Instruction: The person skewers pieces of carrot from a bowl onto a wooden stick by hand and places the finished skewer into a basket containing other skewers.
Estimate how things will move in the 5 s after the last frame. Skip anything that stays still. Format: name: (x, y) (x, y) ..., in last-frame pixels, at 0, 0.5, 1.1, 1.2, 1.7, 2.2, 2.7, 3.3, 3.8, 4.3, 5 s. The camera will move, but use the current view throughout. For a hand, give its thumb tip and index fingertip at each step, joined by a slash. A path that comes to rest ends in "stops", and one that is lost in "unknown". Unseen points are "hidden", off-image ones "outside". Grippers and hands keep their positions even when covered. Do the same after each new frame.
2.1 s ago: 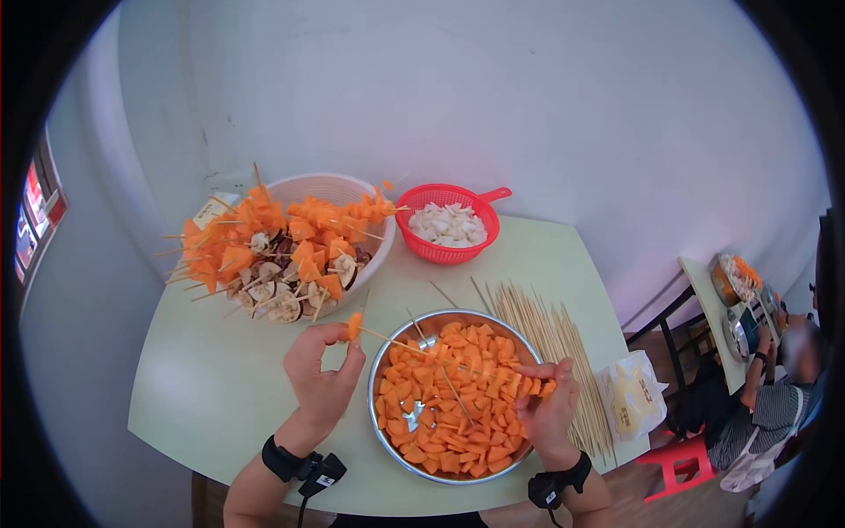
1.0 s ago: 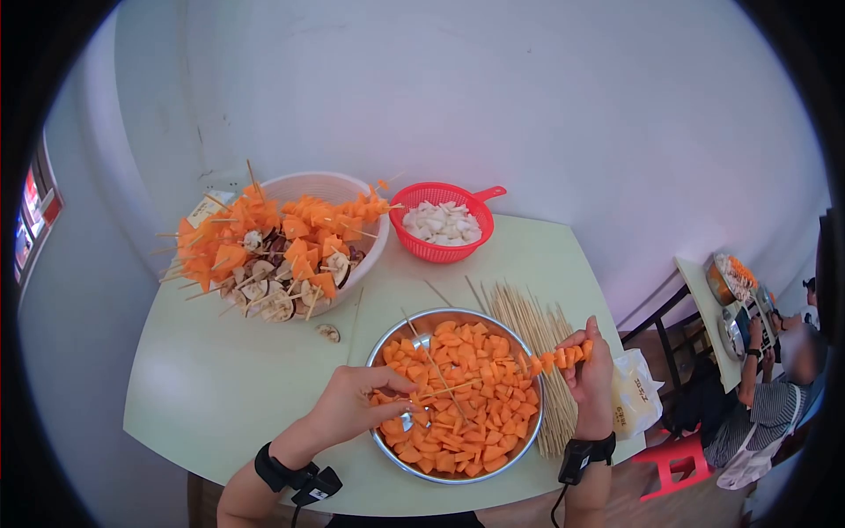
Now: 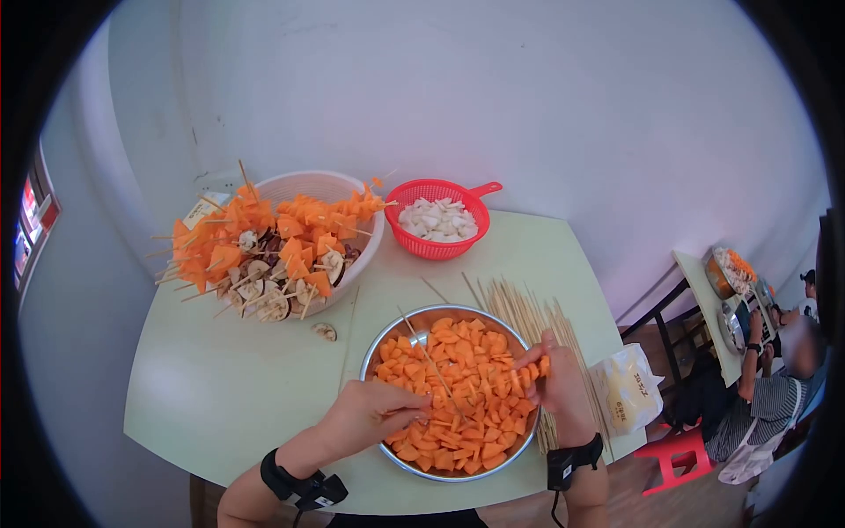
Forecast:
wooden skewer with carrot pieces: (494, 384) (489, 375) (524, 383) (530, 378) (535, 389) (523, 416) (515, 423) (507, 421) (508, 404) (514, 405) (540, 394)
carrot piece: hidden hidden hidden hidden (411, 388) (414, 380) (411, 379) (442, 394) (441, 403) (444, 404) hidden
left hand: (414, 411)/(422, 397) (400, 397)/(404, 391) (404, 395)/(406, 381) (399, 407)/(405, 393) (414, 397)/(416, 390) (414, 389)/(405, 375) (408, 393)/(401, 380) (434, 414)/(431, 394) (422, 412)/(429, 400) (425, 411)/(425, 400) (375, 408)/(377, 385)
right hand: (559, 327)/(524, 364) (570, 323)/(534, 357) (494, 391)/(485, 387) (504, 378)/(495, 379) (502, 388)/(497, 385) (483, 414)/(483, 398) (472, 414)/(470, 397) (460, 421)/(459, 400) (467, 411)/(461, 397) (472, 409)/(464, 398) (493, 389)/(488, 382)

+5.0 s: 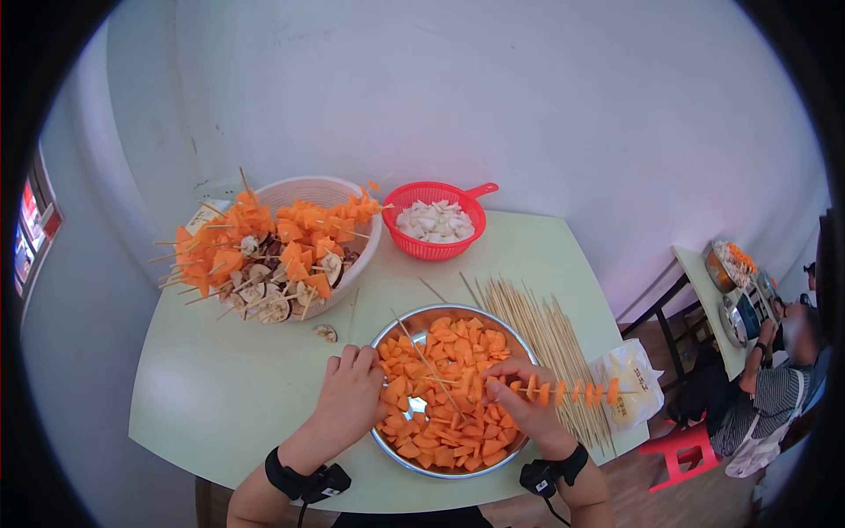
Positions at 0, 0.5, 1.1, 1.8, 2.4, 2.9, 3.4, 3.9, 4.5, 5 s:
wooden skewer with carrot pieces: (536, 389) (528, 393) (519, 414) (501, 426) (498, 425) (505, 418) (502, 417) (506, 411) (540, 381) (529, 414)
carrot piece: hidden (390, 385) (408, 377) (404, 374) (440, 394) (442, 396) (437, 418) (433, 417) hidden hidden
carrot piece: hidden hidden hidden hidden hidden hidden hidden hidden (386, 370) (411, 376)
left hand: (375, 406)/(377, 384) (380, 395)/(377, 385) (403, 382)/(395, 378) (400, 385)/(391, 379) (409, 392)/(401, 382) (421, 391)/(419, 370) (429, 433)/(426, 409) (429, 437)/(428, 408) (378, 384)/(384, 368) (402, 383)/(397, 375)
right hand: (490, 385)/(485, 378) (489, 390)/(485, 382) (479, 412)/(479, 393) (461, 417)/(463, 397) (454, 419)/(457, 396) (464, 419)/(464, 395) (462, 426)/(454, 408) (469, 417)/(460, 405) (509, 374)/(503, 369) (490, 405)/(489, 390)

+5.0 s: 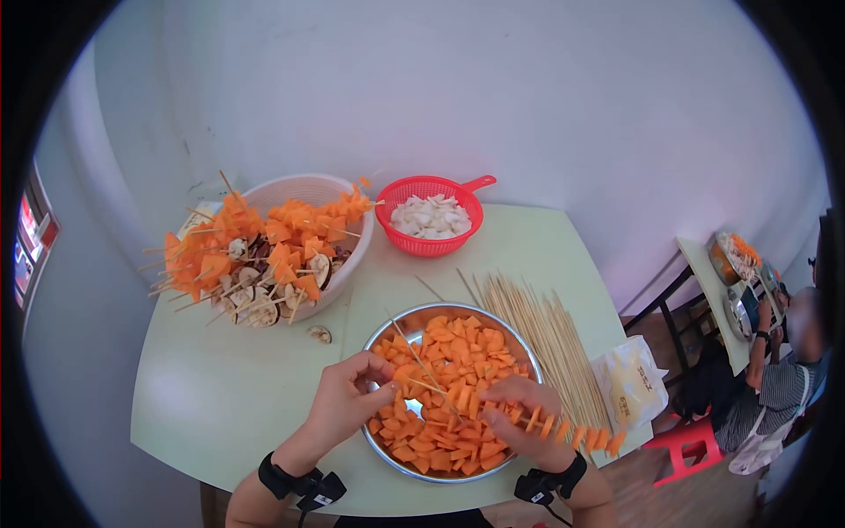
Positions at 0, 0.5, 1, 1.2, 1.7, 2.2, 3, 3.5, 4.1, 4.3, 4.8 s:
wooden skewer with carrot pieces: (527, 420) (512, 431) (502, 440) (503, 440) (493, 431) (505, 414) (538, 381) (539, 384) (527, 389) (525, 394) (519, 415)
carrot piece: (404, 379) (403, 379) (403, 381) (404, 382) (430, 405) (427, 414) hidden hidden hidden hidden hidden
left hand: (395, 387)/(390, 379) (399, 388)/(389, 384) (399, 389)/(389, 384) (400, 391)/(390, 385) (409, 403)/(405, 383) (421, 426)/(416, 406) (377, 374)/(387, 354) (386, 376)/(391, 358) (382, 392)/(387, 382) (391, 382)/(402, 370) (395, 380)/(390, 373)
right hand: (485, 410)/(484, 395) (470, 420)/(468, 401) (457, 422)/(458, 406) (458, 423)/(457, 407) (453, 424)/(452, 405) (458, 418)/(451, 406) (510, 372)/(503, 366) (505, 378)/(499, 371) (489, 385)/(485, 379) (488, 392)/(482, 385) (476, 415)/(477, 396)

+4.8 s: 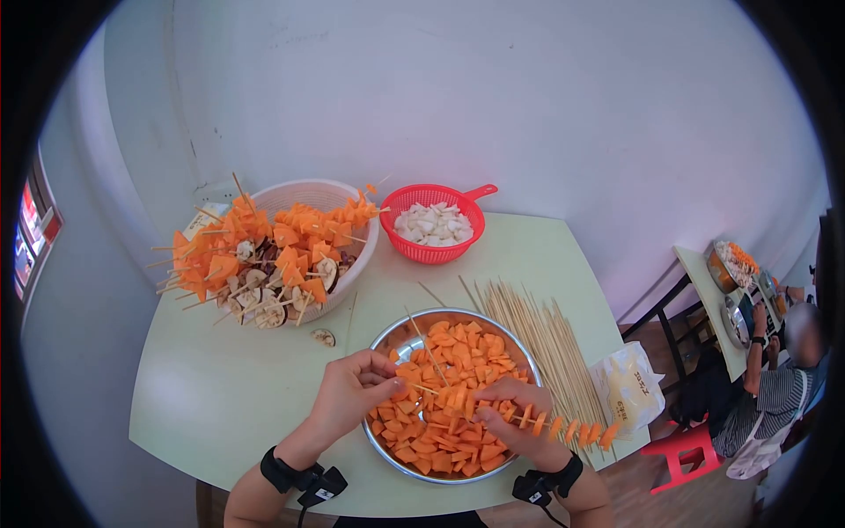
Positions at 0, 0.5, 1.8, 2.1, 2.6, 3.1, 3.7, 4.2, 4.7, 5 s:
wooden skewer with carrot pieces: (519, 416) (503, 432) (537, 390) (531, 396) (516, 422) (510, 429) (506, 432) (510, 421) (532, 389) (522, 412)
carrot piece: hidden hidden hidden (400, 390) (403, 375) (408, 376) (410, 377) (419, 385) hidden hidden
left hand: (399, 382)/(394, 375) (402, 385)/(396, 381) (378, 385)/(383, 374) (384, 397)/(397, 385) (395, 379)/(392, 372) (404, 382)/(396, 378) (403, 387)/(395, 380) (410, 397)/(405, 389) (388, 399)/(397, 386) (393, 383)/(395, 367)
right hand: (478, 416)/(479, 398) (462, 421)/(463, 402) (504, 381)/(497, 374) (494, 390)/(491, 382) (474, 416)/(475, 397) (470, 419)/(470, 401) (464, 422)/(466, 401) (470, 420)/(469, 401) (504, 380)/(498, 375) (488, 403)/(485, 391)

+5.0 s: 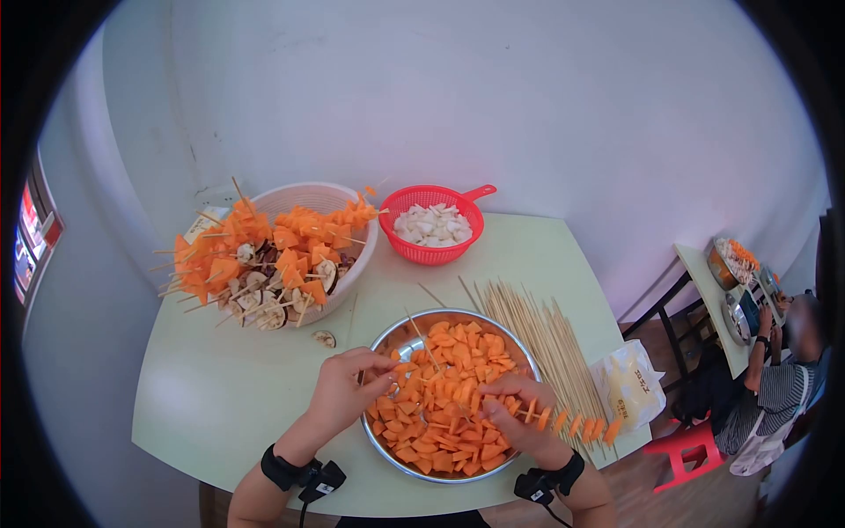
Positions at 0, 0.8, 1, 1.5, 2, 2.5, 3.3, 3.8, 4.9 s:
wooden skewer with carrot pieces: (522, 411) (506, 425) (502, 428) (502, 428) (519, 381) (518, 372) (503, 422) (497, 427) (505, 387)
carrot piece: hidden hidden hidden hidden hidden (407, 395) (406, 376) (407, 376) (419, 377)
left hand: (393, 383)/(395, 368) (403, 384)/(397, 378) (403, 385)/(395, 379) (404, 389)/(396, 383) (394, 376)/(386, 369) (395, 410)/(404, 392) (401, 382)/(396, 376) (403, 385)/(397, 377) (403, 391)/(399, 384)
right hand: (488, 403)/(485, 391) (469, 416)/(469, 397) (465, 417)/(466, 398) (463, 422)/(465, 400) (504, 375)/(495, 374) (516, 356)/(503, 363) (473, 420)/(473, 400) (465, 420)/(466, 400) (504, 376)/(487, 374)

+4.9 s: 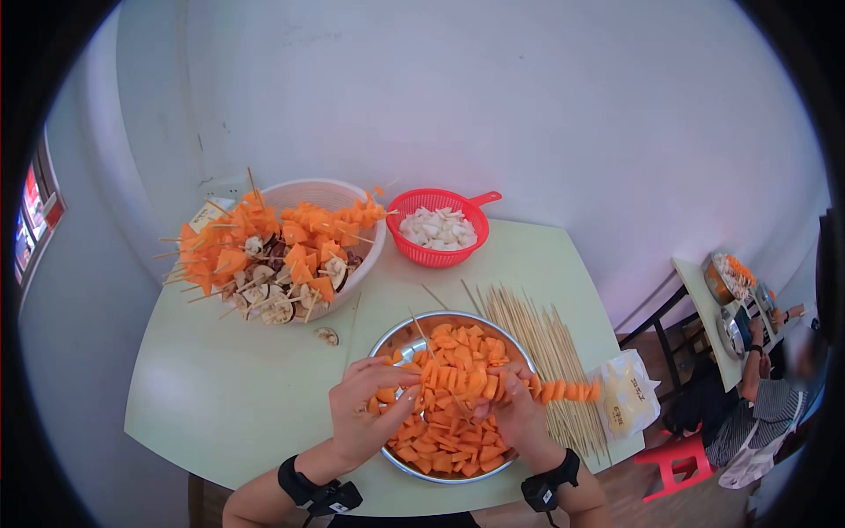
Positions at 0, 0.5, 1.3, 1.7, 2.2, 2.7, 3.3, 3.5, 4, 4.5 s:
wooden skewer with carrot pieces: (510, 388) (505, 384) (500, 388) (500, 388) (458, 349) (469, 343) (340, 201) (317, 210) (331, 213) (331, 213)
left hand: (409, 390)/(405, 383) (413, 389)/(415, 381) (426, 403)/(423, 376) (423, 408)/(412, 389) (370, 359)/(361, 337) (367, 365)/(363, 342) (377, 416)/(377, 402) stops
right hand: (508, 378)/(490, 376) (508, 372)/(492, 373) (495, 381)/(483, 378) (500, 379)/(483, 378) (525, 360)/(494, 340) (574, 323)/(544, 322) (399, 194)/(386, 193) (365, 223)/(375, 205) (541, 336)/(537, 337) (455, 392)/(466, 384)

